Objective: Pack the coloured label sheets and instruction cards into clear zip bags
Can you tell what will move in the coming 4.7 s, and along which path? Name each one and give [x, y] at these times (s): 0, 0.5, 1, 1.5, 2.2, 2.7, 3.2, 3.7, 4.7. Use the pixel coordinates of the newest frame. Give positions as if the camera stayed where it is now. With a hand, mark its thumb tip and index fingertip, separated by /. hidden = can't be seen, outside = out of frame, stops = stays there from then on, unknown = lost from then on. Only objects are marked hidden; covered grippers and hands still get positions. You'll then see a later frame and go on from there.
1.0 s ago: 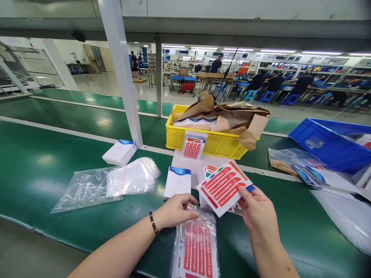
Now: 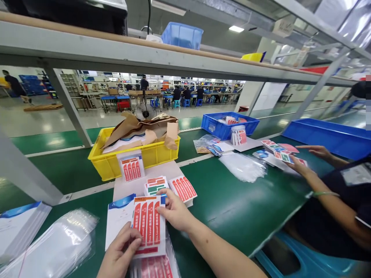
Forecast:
set of red label sheets and card: [148, 225] [144, 257] [146, 247] [146, 256] outside outside outside stops
clear zip bag: [152, 259] [148, 256] [147, 244] [145, 253] [139, 276] [147, 274] outside stops
left hand: [142, 236]/[142, 245] [136, 235]/[133, 228] unknown
right hand: [157, 209]/[156, 196] [150, 239]/[145, 238] [147, 240]/[144, 225] [147, 235]/[146, 236] [144, 234]/[142, 236] [151, 219]/[149, 200] [155, 220]/[157, 205] [140, 254]/[135, 251] [137, 231]/[133, 221]

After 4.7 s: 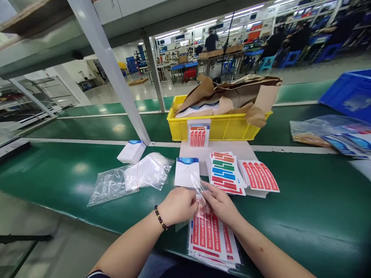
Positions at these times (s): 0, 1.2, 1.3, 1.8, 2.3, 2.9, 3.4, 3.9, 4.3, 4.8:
clear zip bag: [195, 197] [196, 200] [197, 205] [195, 209] [203, 219] [203, 227] [227, 225] [228, 229] [229, 234] [228, 228]
white and blue instruction card: hidden hidden hidden [184, 170] [184, 170] [188, 171] [203, 209] [203, 210] [202, 211] [217, 216]
multicoloured label sheet: hidden hidden hidden [225, 173] [225, 173] [225, 173] [225, 174] [226, 172] [236, 167] [205, 209]
left hand: [197, 200]/[193, 207] [203, 194]/[200, 204] [201, 195]/[197, 204] [193, 182]/[189, 192] [196, 201]/[195, 205] [202, 219]/[201, 227] [198, 203]/[209, 197] [200, 194]/[209, 196] [199, 187]/[211, 193] [206, 199]/[213, 194]
right hand: [203, 191]/[198, 181] [204, 197]/[207, 207] [204, 197]/[210, 207] [203, 199]/[200, 194] [211, 201]/[216, 210] [192, 180]/[191, 179] [221, 179]/[221, 169] [239, 158]/[237, 160] [255, 159]/[249, 161] [227, 179]/[223, 179]

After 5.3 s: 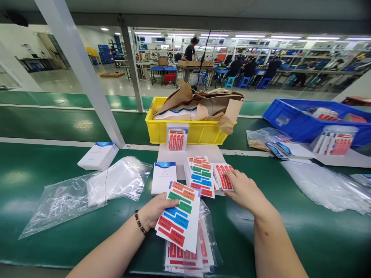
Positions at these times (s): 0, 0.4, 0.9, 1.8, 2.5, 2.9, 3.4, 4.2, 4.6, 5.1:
clear zip bag: [208, 236] [208, 231] [173, 232] [200, 227] [183, 239] [182, 234] [182, 223] [183, 225] [181, 231] [178, 231]
white and blue instruction card: [192, 224] [192, 220] [174, 200] [190, 215] [186, 211] [198, 186] [190, 195] hidden hidden hidden
multicoloured label sheet: [177, 214] [177, 212] [177, 192] [184, 200] [189, 201] [199, 180] [194, 198] [189, 213] [188, 214] [185, 212]
red label sheet: [225, 177] [226, 176] [176, 196] [182, 206] [183, 208] [195, 186] [187, 208] [183, 232] [180, 238] [178, 240]
left hand: [180, 202]/[186, 200] [179, 200]/[186, 198] [168, 179]/[183, 186] [180, 198]/[187, 196] [182, 206]/[186, 204] [181, 211]/[188, 212] [183, 205]/[184, 203] [180, 199]/[178, 200] [180, 203]/[179, 204] [177, 199]/[177, 199]
right hand: [228, 190]/[224, 178] [236, 187]/[225, 180] [181, 216]/[169, 209] [191, 189]/[193, 189] [197, 190]/[199, 190] [209, 178]/[209, 174] [199, 190]/[198, 181] [193, 201]/[188, 194] [187, 200]/[190, 207] [187, 203]/[184, 199]

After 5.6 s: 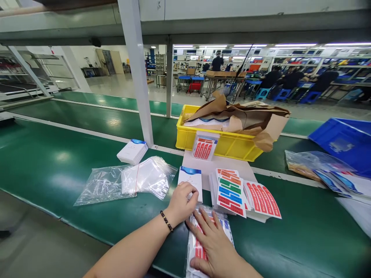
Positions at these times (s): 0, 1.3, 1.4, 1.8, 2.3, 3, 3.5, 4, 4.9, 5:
clear zip bag: hidden [180, 215] [176, 237] [166, 232] [172, 224] [174, 253] [169, 263] [221, 251] [204, 245] [204, 247]
white and blue instruction card: [190, 182] [190, 182] [190, 182] [190, 182] [190, 182] [190, 182] [187, 182] [193, 241] [213, 209] [214, 210]
multicoloured label sheet: [230, 193] [230, 193] [230, 193] [230, 193] [230, 193] [230, 193] [230, 193] [228, 192] [200, 211] [200, 213]
left hand: [196, 193]/[198, 198] [172, 230]/[170, 233] [180, 243]/[174, 237] [187, 208]/[186, 221] [189, 223]/[184, 236] [172, 241]/[169, 238] [170, 223]/[175, 233] [193, 216]/[203, 217] [204, 204]/[209, 199] [205, 206]/[210, 198]
right hand: [193, 265]/[186, 223] [194, 207]/[184, 202] [190, 215]/[184, 204] [191, 222]/[181, 210] [193, 215]/[196, 227] [194, 257]/[199, 259] [185, 197]/[182, 196] [227, 210]/[229, 195] [210, 234]/[202, 234] [210, 234]/[205, 238]

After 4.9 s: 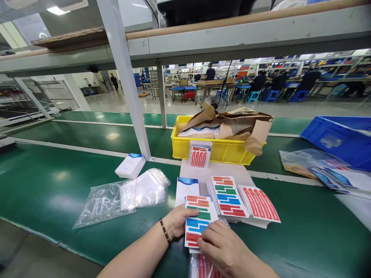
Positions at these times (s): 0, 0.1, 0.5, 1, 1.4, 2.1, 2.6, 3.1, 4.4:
clear zip bag: [203, 257] [203, 260] [227, 255] [226, 262] [224, 259] [205, 254] [205, 252] [210, 246] [210, 257]
white and blue instruction card: [211, 218] [211, 219] [218, 232] [223, 239] [221, 237] [203, 223] [209, 219] [238, 193] [228, 211]
multicoloured label sheet: [198, 222] [199, 223] [203, 230] [203, 229] [202, 227] [199, 228] [201, 212] [229, 189] [220, 204]
red label sheet: [260, 204] [260, 204] [260, 204] [256, 200] [256, 204] [204, 211] [204, 220] [227, 196] [219, 210]
left hand: [200, 214]/[206, 207] [202, 215]/[206, 207] [204, 220]/[210, 209] [206, 222]/[213, 221] [205, 220]/[211, 218] [196, 202]/[206, 206] [201, 210]/[209, 211] [209, 235]/[208, 236] [209, 223]/[207, 227]
right hand: [207, 244]/[200, 245] [207, 245]/[203, 249] [221, 217]/[221, 198] [252, 201]/[246, 200] [265, 222]/[254, 204] [215, 229]/[204, 219] [215, 226]/[208, 215] [242, 196]/[240, 193] [232, 203]/[232, 187]

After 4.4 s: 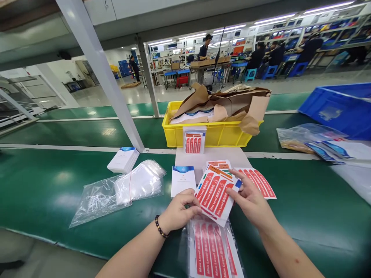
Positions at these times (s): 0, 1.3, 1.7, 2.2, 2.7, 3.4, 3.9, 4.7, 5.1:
clear zip bag: [206, 241] [208, 235] [205, 240] [206, 240] [209, 244] [209, 261] outside hidden hidden
multicoloured label sheet: [216, 188] [207, 214] [207, 218] hidden hidden hidden hidden hidden hidden
red label sheet: [215, 195] [208, 241] [204, 246] [206, 247] [207, 250] [208, 261] outside hidden hidden
stack of filled zip bags: [214, 252] [214, 252] [214, 252] [214, 252] [214, 252] outside outside outside outside
left hand: [204, 210]/[203, 213] [201, 203]/[198, 205] [203, 206]/[202, 208] [196, 201]/[197, 199] [188, 191]/[192, 191] unknown
right hand: [227, 187]/[228, 170] [214, 207]/[208, 196] [209, 206]/[212, 212] [209, 208]/[202, 203] [192, 270]/[183, 223] [200, 239]/[199, 219] [218, 268]/[214, 236] outside/[236, 240] outside/[253, 245]

